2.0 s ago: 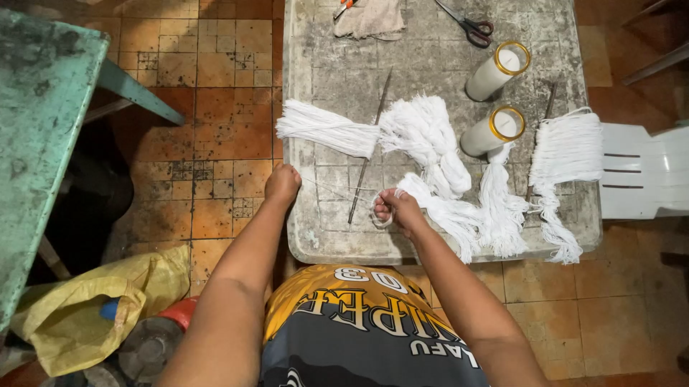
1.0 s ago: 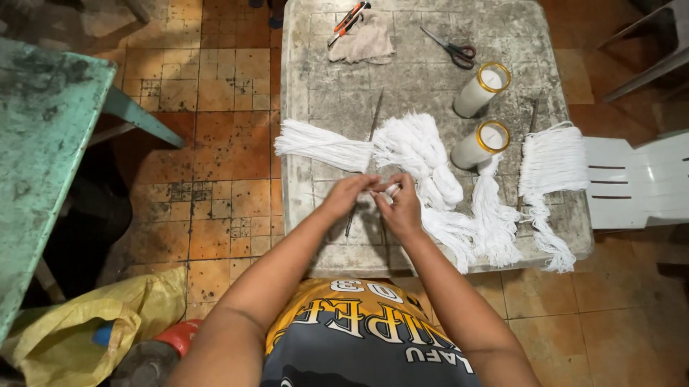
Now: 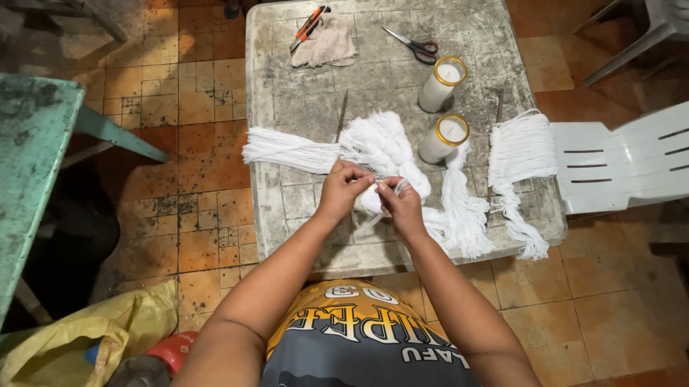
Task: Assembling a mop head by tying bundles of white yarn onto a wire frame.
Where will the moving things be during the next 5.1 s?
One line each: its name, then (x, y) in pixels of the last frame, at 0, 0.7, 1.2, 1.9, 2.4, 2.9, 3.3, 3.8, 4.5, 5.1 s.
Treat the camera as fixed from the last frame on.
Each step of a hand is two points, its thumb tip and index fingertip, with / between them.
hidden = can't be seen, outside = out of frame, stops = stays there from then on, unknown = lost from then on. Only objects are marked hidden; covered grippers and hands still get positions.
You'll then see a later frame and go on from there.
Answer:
thin bunch of white yarn strands: (385, 196) (403, 185) (404, 184) (453, 175) (396, 213) (399, 222) (375, 198) (363, 205) (576, 238) (455, 225)
knotted white yarn skein: (428, 220) (428, 220) (428, 220) (408, 215) (419, 218) stops
left hand: (374, 179)/(370, 171) (390, 182)/(386, 176) (392, 181)/(390, 175) (373, 193)/(372, 192) (371, 214)/(369, 213) (304, 151)/(313, 157) (314, 169)/(317, 170) (353, 178)/(354, 179) (204, 162)/(209, 157) (361, 151)/(360, 152)
right hand: (380, 185)/(380, 184) (395, 181)/(397, 177) (414, 173)/(409, 172) (489, 153)/(469, 140) (387, 229)/(390, 205) (385, 243)/(396, 214) (358, 203)/(355, 197) (354, 184)/(352, 183) (609, 235)/(607, 230) (436, 229)/(436, 229)

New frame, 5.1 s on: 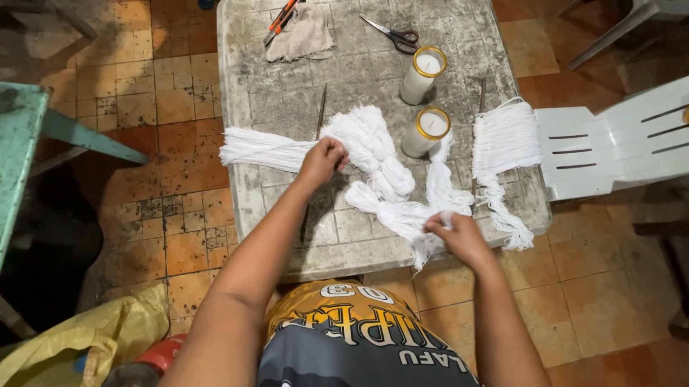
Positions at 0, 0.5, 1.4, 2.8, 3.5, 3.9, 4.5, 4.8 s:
thin bunch of white yarn strands: (441, 224) (358, 211) (343, 221) (347, 192) (344, 202) (354, 192) (356, 182) (357, 185)
left hand: (344, 149)/(343, 150) (345, 198)/(350, 196) (251, 209)/(252, 205) (272, 187)/(270, 191) (343, 194)/(342, 185) (334, 176)/(332, 171) (340, 178)/(340, 177) (342, 178)/(339, 174)
right hand: (422, 229)/(423, 229) (355, 192)/(357, 189) (359, 194)/(357, 195) (336, 195)/(337, 192) (349, 188)/(341, 183) (342, 181)/(343, 181) (344, 175)/(349, 170) (342, 175)/(345, 176)

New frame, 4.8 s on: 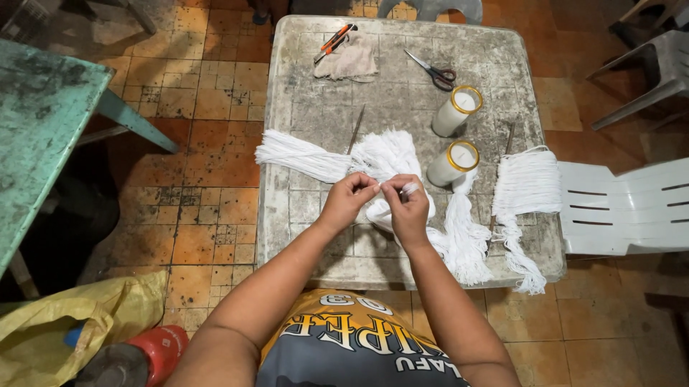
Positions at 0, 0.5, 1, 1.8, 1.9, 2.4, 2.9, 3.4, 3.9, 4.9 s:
thin bunch of white yarn strands: (394, 196) (383, 200) (447, 190) (387, 219) (390, 217) (380, 212) (378, 240) (377, 241) (373, 211) (376, 219)
knotted white yarn skein: (434, 236) (434, 236) (410, 233) (431, 237) stops
left hand: (380, 188)/(378, 184) (381, 185)/(381, 178) (377, 205)/(375, 202) (342, 183)/(344, 183) (310, 165)/(308, 165) (367, 210)/(371, 215) (283, 204)/(282, 205) (310, 207)/(311, 207) (282, 209)/(280, 212) (276, 209)/(265, 191)
right hand: (383, 184)/(385, 186) (383, 211)/(372, 210) (466, 173)/(448, 153) (372, 225)/(368, 221) (376, 222)/(374, 221) (375, 202)/(375, 203) (377, 217)/(378, 219) (375, 217)/(376, 218) (356, 213)/(357, 216) (374, 200)/(374, 201)

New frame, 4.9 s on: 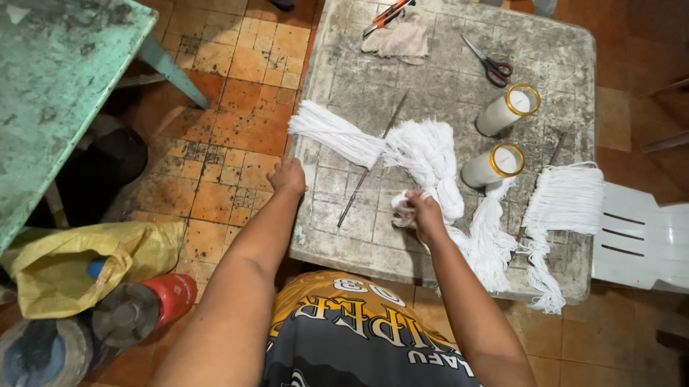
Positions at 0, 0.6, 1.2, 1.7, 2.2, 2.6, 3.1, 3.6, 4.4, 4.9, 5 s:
thin bunch of white yarn strands: (405, 213) (409, 203) (429, 207) (439, 200) (450, 199) (450, 198) (446, 203) (533, 222) (435, 241) (437, 226) (423, 211)
left hand: (304, 185)/(295, 165) (395, 188)/(403, 187) (427, 199)/(426, 190) (423, 182)/(420, 177) (437, 190)/(434, 188) (429, 188)/(430, 179) (441, 202)/(443, 191) (401, 206)/(401, 204) (412, 217)/(405, 219) (307, 117)/(311, 119) (344, 140)/(342, 144)
right hand: (407, 193)/(406, 194) (392, 200)/(395, 199) (425, 195)/(421, 195) (430, 188)/(430, 188) (438, 187)/(444, 185) (452, 184)/(447, 190) (419, 220)/(418, 201) (538, 195)/(576, 180) (418, 253)/(429, 232) (417, 231)/(423, 223) (400, 219)/(397, 209)

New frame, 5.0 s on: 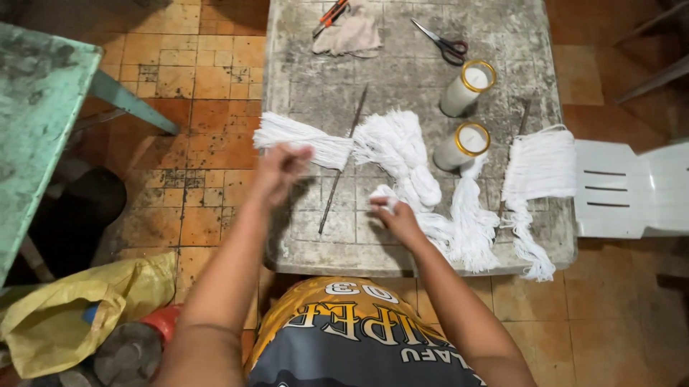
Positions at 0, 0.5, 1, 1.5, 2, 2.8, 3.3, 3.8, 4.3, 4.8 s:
thin bunch of white yarn strands: (389, 203) (355, 206) (356, 221) (363, 227) (361, 226) (357, 229) (359, 227) (358, 229) (385, 195) (371, 199)
left hand: (293, 146)/(292, 151) (296, 171)/(293, 170) (336, 206)/(335, 208) (266, 185)/(266, 185) (292, 235)/(290, 235) (287, 232)/(282, 232) (283, 220)/(279, 222) (286, 229)/(284, 227) (277, 214)/(273, 212) (357, 199)/(358, 189)
right hand: (367, 215)/(364, 205) (343, 206)/(345, 203) (364, 188)/(362, 190) (377, 202)/(374, 203) (376, 198)/(374, 199) (373, 196)/(369, 196) (371, 193)/(367, 194) (368, 196)/(364, 195) (388, 186)/(392, 182) (354, 198)/(359, 196)

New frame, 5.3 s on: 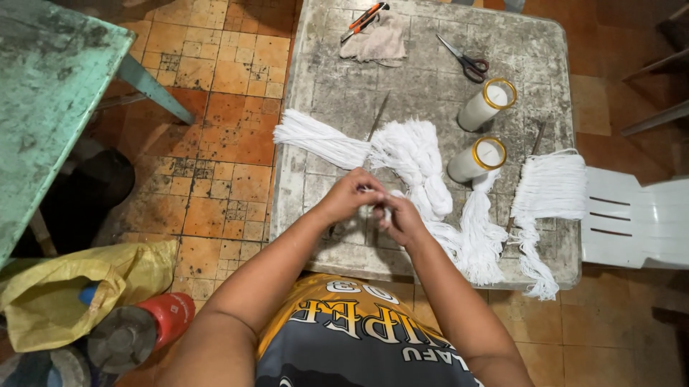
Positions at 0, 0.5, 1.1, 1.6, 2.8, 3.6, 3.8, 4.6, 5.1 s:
thin bunch of white yarn strands: (388, 202) (395, 190) (400, 191) (394, 195) (453, 206) (397, 192) (396, 196) (390, 205) (375, 213)
knotted white yarn skein: (444, 234) (444, 234) (444, 234) (444, 234) (417, 223) (448, 235) stops
left hand: (382, 200)/(384, 190) (374, 181)/(373, 174) (382, 187)/(380, 179) (385, 187)/(384, 179) (379, 209)/(372, 208) (381, 176)/(391, 177) (382, 185)/(382, 183) (374, 181)/(374, 182) (380, 181)/(379, 185)
right hand: (381, 195)/(380, 196) (382, 186)/(384, 185) (388, 187)/(389, 183) (410, 183)/(407, 187) (431, 201)/(434, 188) (390, 182)/(392, 181) (390, 184)/(392, 185) (398, 176)/(395, 175) (399, 177)/(389, 174)

